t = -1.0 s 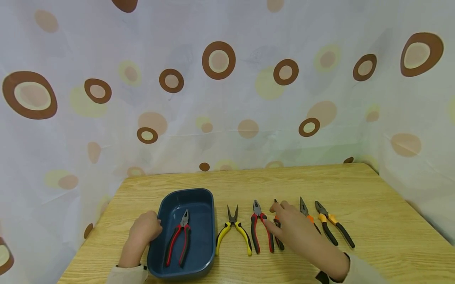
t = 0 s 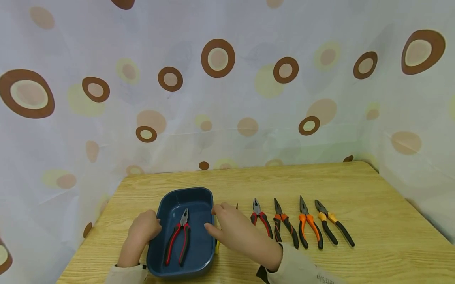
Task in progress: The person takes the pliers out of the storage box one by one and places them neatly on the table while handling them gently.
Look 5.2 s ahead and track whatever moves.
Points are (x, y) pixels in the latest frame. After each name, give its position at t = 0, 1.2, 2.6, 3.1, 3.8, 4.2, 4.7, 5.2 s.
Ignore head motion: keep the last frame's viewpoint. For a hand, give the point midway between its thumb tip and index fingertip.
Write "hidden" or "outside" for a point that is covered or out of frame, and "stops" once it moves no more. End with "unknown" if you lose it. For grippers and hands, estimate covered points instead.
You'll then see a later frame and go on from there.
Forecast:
red and black combination pliers: (183, 226) (182, 225) (182, 225) (182, 225) (182, 225) (181, 224) (181, 217) (187, 211)
right hand: (214, 220) (184, 238) (184, 236) (186, 237) (184, 241) (182, 241) (184, 232) (193, 225)

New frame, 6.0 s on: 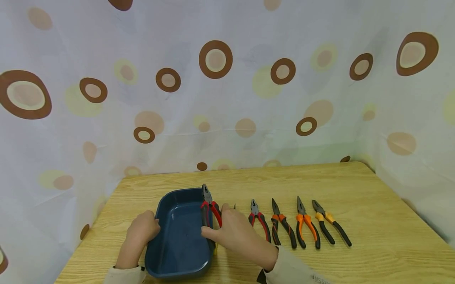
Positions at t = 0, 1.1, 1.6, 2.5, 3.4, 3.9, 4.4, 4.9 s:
red and black combination pliers: (210, 205) (254, 201) (282, 200) (324, 199) (348, 202) (351, 208) (352, 212) (351, 212)
right hand: (217, 216) (261, 215) (288, 214) (329, 212) (352, 212) (354, 218) stops

